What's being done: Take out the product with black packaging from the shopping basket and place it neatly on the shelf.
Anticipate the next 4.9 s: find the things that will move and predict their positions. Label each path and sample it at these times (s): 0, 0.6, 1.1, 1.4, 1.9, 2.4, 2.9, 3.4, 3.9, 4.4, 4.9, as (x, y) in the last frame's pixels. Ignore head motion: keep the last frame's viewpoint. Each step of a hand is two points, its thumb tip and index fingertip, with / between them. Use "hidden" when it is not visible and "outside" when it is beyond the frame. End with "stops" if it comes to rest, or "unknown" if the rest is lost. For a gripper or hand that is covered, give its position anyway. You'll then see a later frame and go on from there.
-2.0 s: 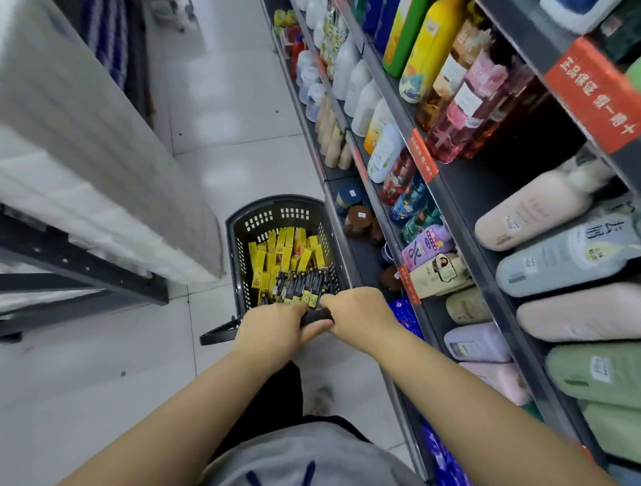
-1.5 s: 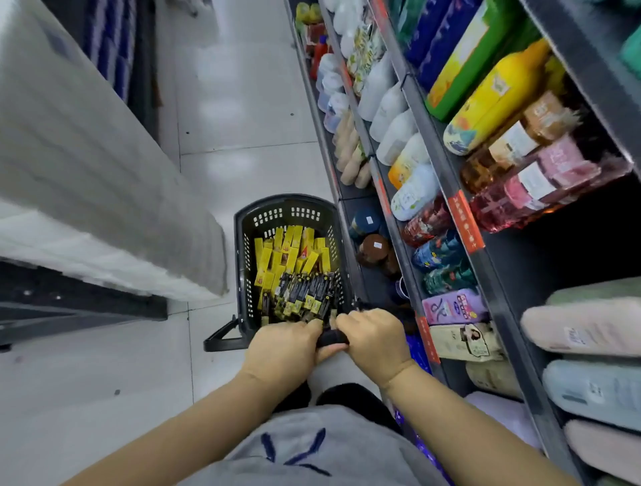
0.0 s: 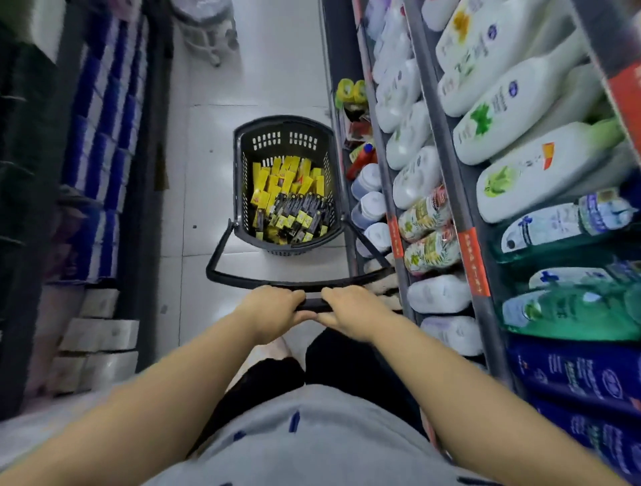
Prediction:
black plastic shopping basket: (288, 185) (296, 40) outside outside outside outside outside outside outside outside outside
left hand: (316, 311)/(294, 306) (298, 127)/(286, 127) (283, 14)/(274, 19) outside outside outside outside outside outside outside outside
right hand: (310, 312)/(328, 302) (308, 105)/(318, 117) outside/(296, 7) outside outside outside outside outside outside outside outside

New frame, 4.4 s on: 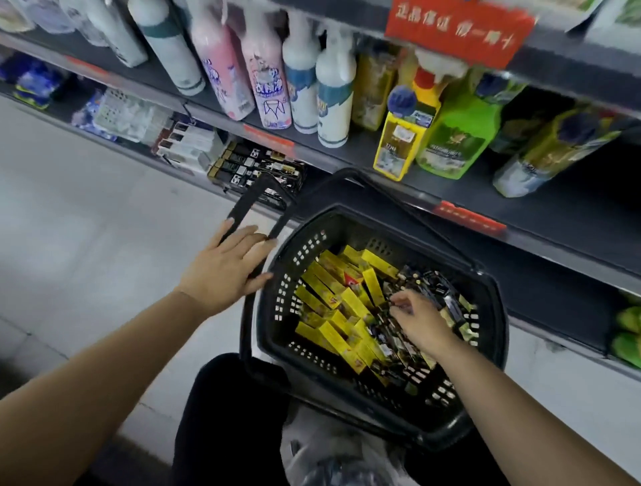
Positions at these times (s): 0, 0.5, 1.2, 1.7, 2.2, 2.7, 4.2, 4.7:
slim black box with yellow end: hidden hidden hidden (420, 334) (380, 315) (371, 312) (373, 310) (379, 314)
left hand: (275, 265)/(266, 246) (379, 313)/(384, 297) (398, 332)/(398, 325) (398, 343)/(401, 326) (376, 319)/(391, 315) (371, 315)/(384, 312) (392, 326)/(391, 310) (404, 343)/(403, 319)
right hand: (389, 306)/(388, 298) (383, 336)/(384, 303) (416, 334)/(417, 328) (407, 333)/(416, 321) (414, 327)/(421, 315) (412, 336)/(422, 319) (401, 320)/(398, 323) (412, 326)/(405, 338)

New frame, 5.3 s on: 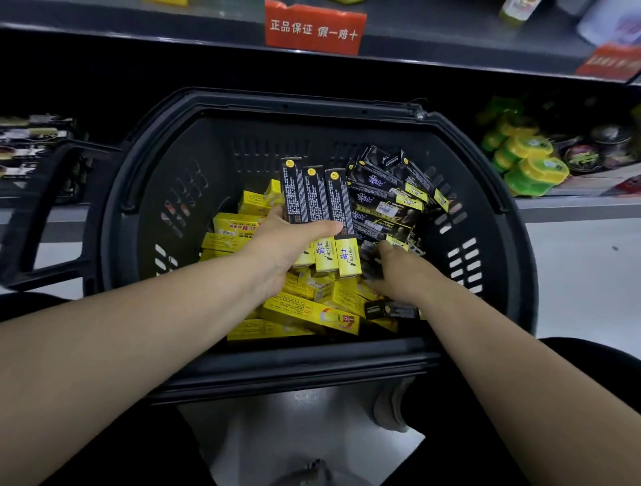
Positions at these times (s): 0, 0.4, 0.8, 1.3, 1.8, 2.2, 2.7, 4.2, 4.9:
slim black box with yellow end: (297, 208) (200, 184) outside outside outside outside outside outside outside
slim black box with yellow end: (319, 217) (230, 194) outside outside outside outside outside outside (83, 132)
slim black box with yellow end: (343, 222) (260, 196) outside outside outside outside outside (116, 182) (116, 182)
slim black box with yellow end: hidden (310, 241) (36, 173) outside (67, 165) (89, 182) (92, 188) outside outside
left hand: (346, 225)/(315, 208) (258, 205)/(234, 181) outside outside outside outside outside (3, 160)/outside outside
right hand: (362, 281)/(377, 250) (297, 240)/(325, 230) (61, 137)/(112, 115) (26, 120)/(40, 119) (90, 168)/(110, 162) (119, 187)/(137, 179) (125, 195)/(132, 182) (141, 200)/(134, 178) (73, 108)/(92, 112)

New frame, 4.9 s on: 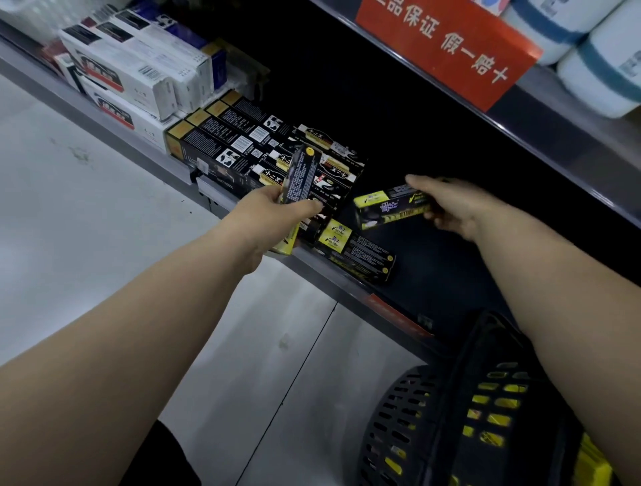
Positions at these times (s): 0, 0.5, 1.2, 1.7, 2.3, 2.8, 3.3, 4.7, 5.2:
slim black box with yellow end: (296, 195) (304, 201) (356, 218) (370, 224) (372, 230) (374, 236) stops
slim black box with yellow end: (393, 205) (365, 232) (368, 246) stops
left hand: (323, 200)/(303, 196) (325, 206)/(299, 195) (346, 237)/(331, 197) (339, 235)/(335, 221) (430, 257)/(430, 238) outside outside outside outside
right hand: (401, 178)/(411, 189) (366, 248)/(378, 231) (360, 236)/(345, 212) (381, 238)/(375, 214) (416, 218)/(413, 197) outside outside outside outside

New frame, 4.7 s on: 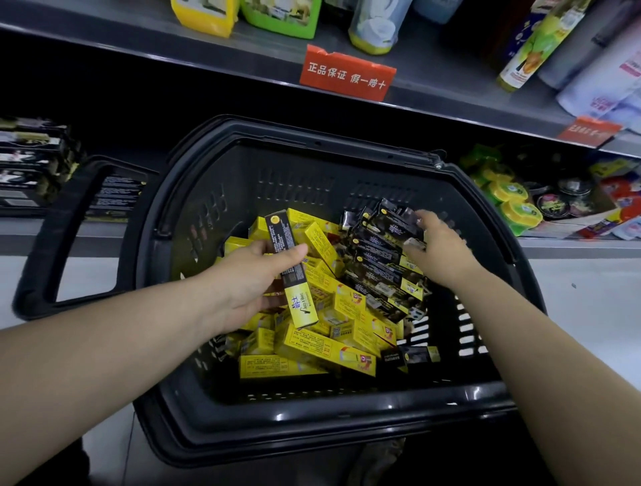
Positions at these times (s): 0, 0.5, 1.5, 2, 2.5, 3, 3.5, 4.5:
slim black box with yellow end: (291, 268) (281, 265) (272, 270) (293, 268) (285, 269) (264, 250) (2, 166) outside
slim black box with yellow end: hidden (307, 273) (297, 278) (318, 272) (308, 278) (292, 259) (55, 178) outside
slim black box with yellow end: hidden hidden hidden (352, 270) (332, 279) (319, 262) (81, 176) outside
slim black box with yellow end: hidden hidden hidden hidden hidden (383, 289) (176, 181) (106, 146)
left hand: (309, 250)/(304, 246) (303, 237)/(310, 247) (308, 258)/(300, 252) (325, 253)/(324, 250) (337, 282)/(314, 256) (323, 264)/(309, 237) (60, 167)/(102, 159) outside
right hand: (405, 247)/(414, 215) (298, 282)/(299, 265) (374, 289)/(372, 256) (333, 254)/(328, 238) (410, 344)/(386, 322) (378, 271)/(388, 260) (154, 98)/(166, 136) (114, 141)/(130, 142)

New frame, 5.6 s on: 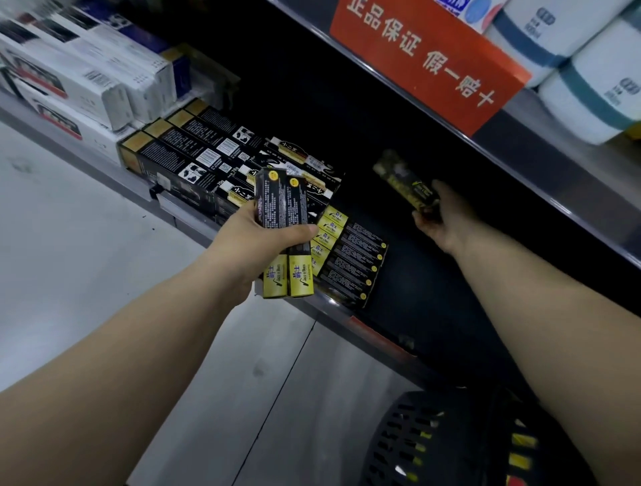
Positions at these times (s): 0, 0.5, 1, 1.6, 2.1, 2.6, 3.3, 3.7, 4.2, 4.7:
slim black box with yellow end: (273, 233) (272, 237) (291, 244) (279, 245) (291, 244) (334, 257) (340, 265) (338, 268) (362, 285) (362, 285)
slim black box with yellow end: (298, 235) (296, 242) (319, 249) (379, 206) (361, 209) (364, 209) stops
slim black box with yellow end: (407, 183) (357, 219) stops
left hand: (317, 231)/(298, 211) (318, 235)/(294, 210) (341, 247)/(327, 225) (321, 226)/(290, 215) (314, 242)/(290, 222) (322, 272)/(325, 239) (289, 249)/(295, 227) (300, 260)/(310, 236) (360, 294)/(375, 270) outside
right hand: (429, 180)/(421, 193) (367, 221)/(365, 213) (320, 212)/(309, 185) (400, 196)/(399, 198) (376, 235)/(370, 204) (338, 275)/(337, 245) (353, 298)/(363, 272) (348, 302)/(359, 272) (379, 283)/(384, 259) outside

